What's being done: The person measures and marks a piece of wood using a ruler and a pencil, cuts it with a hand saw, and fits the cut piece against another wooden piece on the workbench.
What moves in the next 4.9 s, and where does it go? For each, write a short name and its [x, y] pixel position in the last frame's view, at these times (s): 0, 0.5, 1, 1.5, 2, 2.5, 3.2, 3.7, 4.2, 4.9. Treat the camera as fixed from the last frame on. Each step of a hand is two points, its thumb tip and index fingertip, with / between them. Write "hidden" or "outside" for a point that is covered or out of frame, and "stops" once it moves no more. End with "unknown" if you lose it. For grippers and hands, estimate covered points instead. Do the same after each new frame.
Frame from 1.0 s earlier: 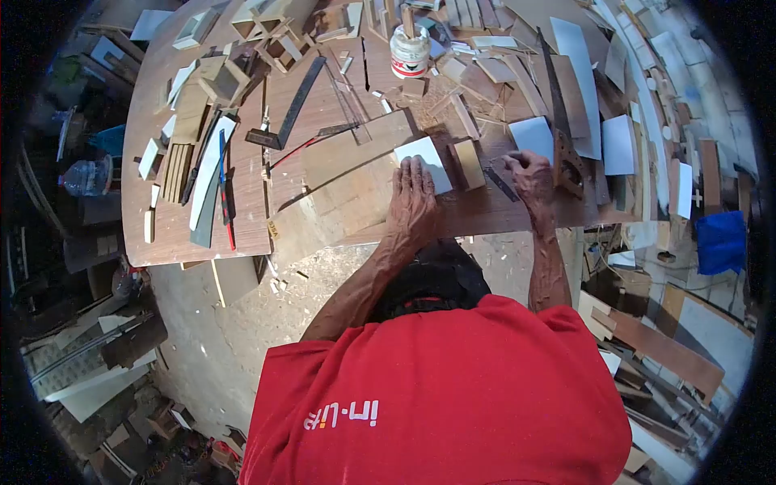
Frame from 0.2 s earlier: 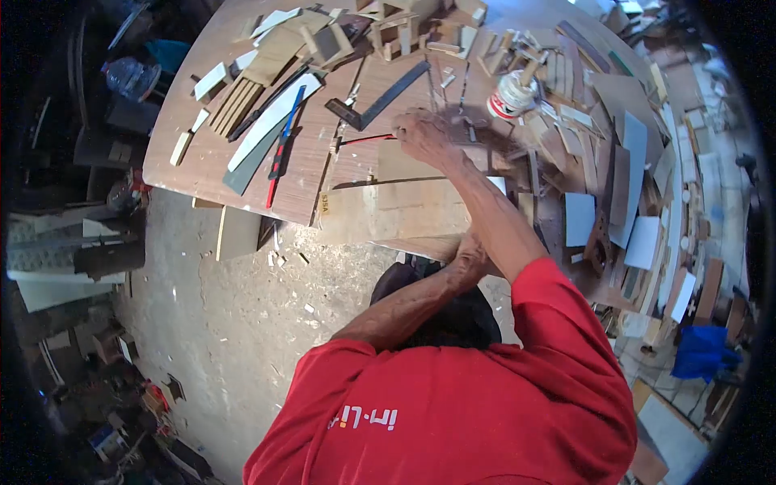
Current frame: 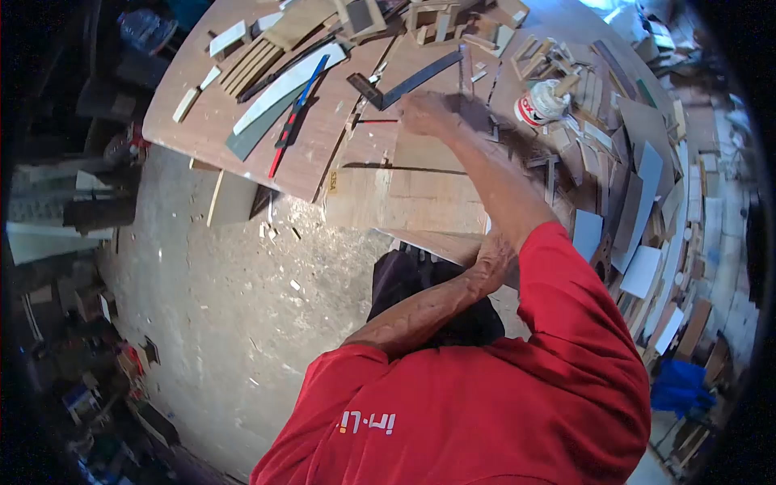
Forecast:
red pencil: [381, 121] [383, 116] [475, 98] [479, 147] [492, 152] [475, 193] [478, 199] [474, 200] [530, 167] [554, 215]
white-topped wooden box: [508, 196] [498, 204] [502, 203] [501, 205] [500, 206] [492, 216] [491, 216] [492, 219] [500, 198] [493, 182]
left hand: [520, 252]/[527, 229] [521, 233]/[512, 216] [517, 234]/[510, 213] [519, 238]/[509, 218] [516, 236]/[506, 215] [520, 248]/[517, 229] [519, 243]/[514, 225] [514, 249]/[514, 233] [510, 239]/[508, 212] [483, 217]/[479, 151]
right hand: [408, 116]/[409, 115] [413, 118]/[413, 114] [473, 120]/[471, 112] [490, 171]/[493, 163] [495, 183]/[497, 173] [484, 219]/[486, 207] [488, 225]/[488, 214] [487, 223]/[489, 213] [524, 175]/[513, 184] [551, 218]/[544, 213]

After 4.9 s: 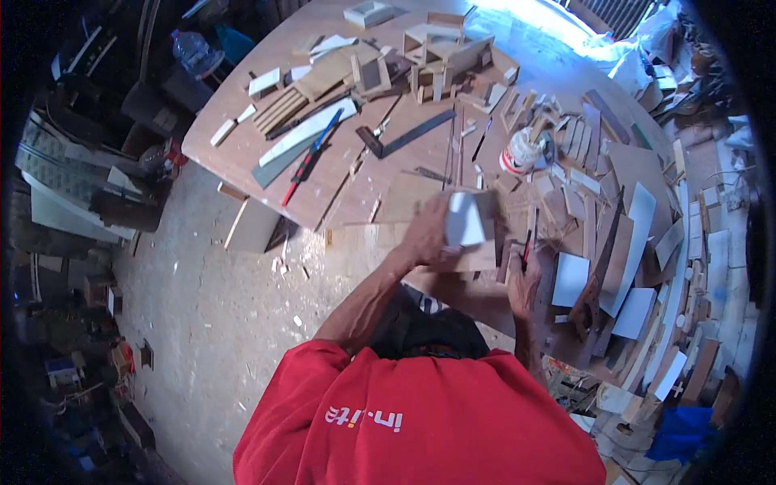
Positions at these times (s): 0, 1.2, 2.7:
red pencil: [526, 251] [504, 266] [483, 273]
white-topped wooden box: [466, 219] [426, 163] [426, 163]
plywood sheet with yellow label: [390, 245] [390, 245] [413, 229]
metal try square: [409, 135] [409, 136] [494, 230]
left hand: [457, 252]/[453, 192] [374, 162]/[380, 138] [432, 270]/[452, 257]
right hand: [518, 251]/[513, 247] [487, 273]/[492, 280] [465, 258]/[461, 260]

